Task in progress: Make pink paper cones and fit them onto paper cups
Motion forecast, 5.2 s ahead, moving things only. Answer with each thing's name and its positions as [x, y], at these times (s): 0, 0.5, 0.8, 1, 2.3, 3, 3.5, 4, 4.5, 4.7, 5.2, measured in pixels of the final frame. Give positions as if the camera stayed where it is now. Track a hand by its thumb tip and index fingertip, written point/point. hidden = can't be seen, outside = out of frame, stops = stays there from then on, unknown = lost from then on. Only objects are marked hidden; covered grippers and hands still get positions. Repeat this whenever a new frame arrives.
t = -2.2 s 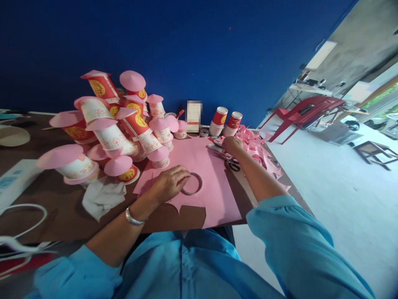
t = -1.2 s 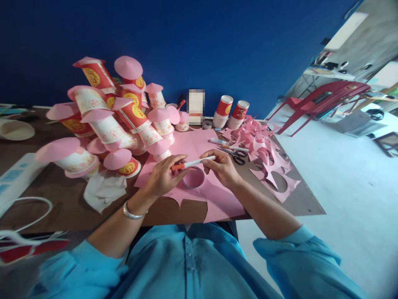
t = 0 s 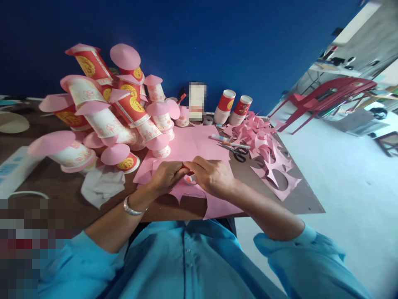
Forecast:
white marker with red end: [190, 179] hidden hidden hidden [240, 138] [208, 164] [203, 172] [203, 174] [227, 154] stops
red marker cap: [188, 171] [209, 146] stops
left hand: [190, 170]/[182, 176] [188, 165]/[183, 171] [189, 166]/[183, 172] [189, 165]/[183, 172] [188, 164]/[189, 163] [183, 158]/[184, 157] [183, 160]/[183, 160] [183, 161]/[185, 161] [197, 182]/[203, 172] [198, 185]/[204, 173] [201, 188]/[204, 175]
right hand: [191, 171]/[185, 170] [219, 144]/[214, 143] unknown

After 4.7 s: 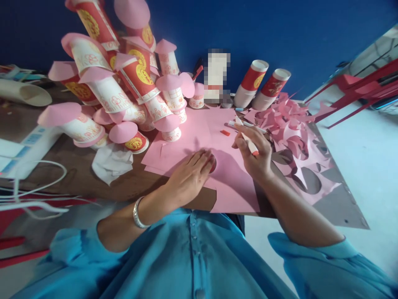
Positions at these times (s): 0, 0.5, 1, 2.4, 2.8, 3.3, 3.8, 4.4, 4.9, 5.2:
white marker with red end: [249, 144] [246, 141] [244, 142] [212, 132] [184, 141] [182, 142] [212, 132] [217, 134] stops
left hand: [208, 174]/[216, 162] [211, 178]/[215, 164] [227, 212]/[219, 164] [224, 200]/[217, 163] [226, 199]/[218, 164] [225, 196]/[217, 163] [218, 184]/[217, 162] [201, 176]/[202, 148] [196, 174]/[198, 148] [196, 176]/[199, 146]
right hand: [237, 140]/[232, 126] [237, 141]/[233, 126] [235, 141]/[232, 134] [205, 125]/[214, 131] [172, 142]/[186, 142] [170, 144]/[184, 142] [211, 138]/[207, 134] [212, 140]/[208, 138] stops

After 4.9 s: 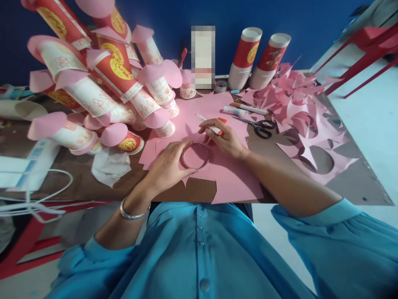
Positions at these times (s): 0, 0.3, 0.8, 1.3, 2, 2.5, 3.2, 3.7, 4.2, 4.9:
white marker with red end: [210, 125] [209, 124] [204, 127] [202, 135] [203, 134] [202, 133] [216, 129] [212, 128] [178, 128] [180, 129]
left hand: [194, 168]/[192, 141] [194, 169]/[192, 138] [172, 178]/[175, 173] [175, 181]/[179, 177] [174, 181]/[179, 178] [175, 181]/[179, 177] [214, 179]/[209, 154] [216, 177]/[209, 159] [208, 167]/[209, 154] [203, 167]/[208, 154]
right hand: [204, 130]/[200, 128] [204, 130]/[200, 128] [198, 143]/[198, 134] [198, 148]/[196, 142] [200, 144]/[196, 142] [200, 144]/[196, 141] [207, 128]/[201, 122] [206, 130]/[203, 127] [169, 125]/[181, 126] [171, 126]/[183, 127]

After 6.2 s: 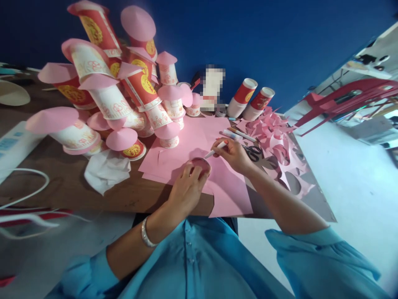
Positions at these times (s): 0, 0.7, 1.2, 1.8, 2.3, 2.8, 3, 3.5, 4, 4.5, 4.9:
white marker with red end: [215, 150] [227, 186] [238, 193] [207, 150] [201, 156] [190, 160] [186, 161] [172, 166] [176, 169] stops
left hand: [197, 180]/[208, 170] [203, 178]/[209, 167] [202, 179]/[209, 167] [200, 179]/[203, 171] [196, 174]/[204, 167] [191, 157]/[202, 154] [192, 158]/[198, 156] [175, 166]/[177, 165] stops
right hand: [211, 148]/[213, 151] [224, 186]/[217, 185] [234, 194]/[230, 191] [205, 179]/[198, 155] [199, 182]/[195, 160] [199, 182]/[195, 157] [199, 181]/[194, 158] [200, 183]/[194, 152] [199, 183]/[192, 157] stops

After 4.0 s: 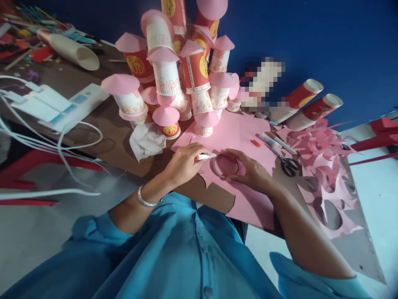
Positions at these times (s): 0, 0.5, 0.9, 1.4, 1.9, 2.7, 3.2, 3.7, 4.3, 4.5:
white marker with red end: [206, 157] [205, 153] [206, 156] [201, 172] [205, 185] [215, 190] [206, 179] [222, 166] [226, 171] [237, 166]
thin tape roll ring: [226, 165] [225, 165] [225, 166] [225, 165] [226, 165] [227, 165] [228, 165] [228, 164] [237, 164] [233, 167]
left hand: [206, 157]/[210, 156] [206, 154]/[210, 155] [205, 156]/[209, 156] [201, 171]/[206, 169] [203, 183]/[211, 183] [217, 189]/[222, 188] [208, 178]/[212, 177] [227, 168]/[226, 166] [234, 169]/[234, 168] [238, 176]/[243, 158]
right hand: [223, 177]/[223, 150] [223, 179]/[223, 150] [223, 178]/[223, 151] [223, 178]/[223, 151] [224, 177]/[224, 151] [224, 177]/[224, 151] [224, 177]/[223, 151] [227, 179]/[224, 148] [237, 174]/[231, 166] [247, 167]/[242, 165]

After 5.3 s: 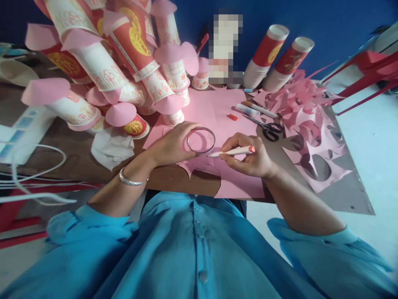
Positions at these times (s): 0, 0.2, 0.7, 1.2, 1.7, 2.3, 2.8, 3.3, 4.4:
white marker with red end: [234, 151] [227, 155] [230, 154] [227, 155] [228, 152] [230, 149] [246, 141] [251, 125] [248, 119]
thin tape roll ring: [201, 140] [197, 140] [200, 147] [200, 146] [200, 146] [200, 146] [200, 146] [198, 133] [152, 149]
left hand: [198, 154]/[203, 128] [195, 154]/[200, 128] [197, 158]/[205, 135] [198, 158]/[206, 136] [197, 158]/[206, 136] [199, 160]/[205, 136] [197, 158]/[205, 136] [198, 148]/[198, 119] [158, 161]/[154, 136]
right hand: [220, 156]/[224, 154] [217, 159]/[221, 160] [220, 157]/[223, 158] [217, 158]/[220, 159] [218, 156]/[221, 156] [220, 155]/[224, 155] [229, 141]/[238, 142] [244, 127]/[239, 121] [238, 123]/[233, 117]

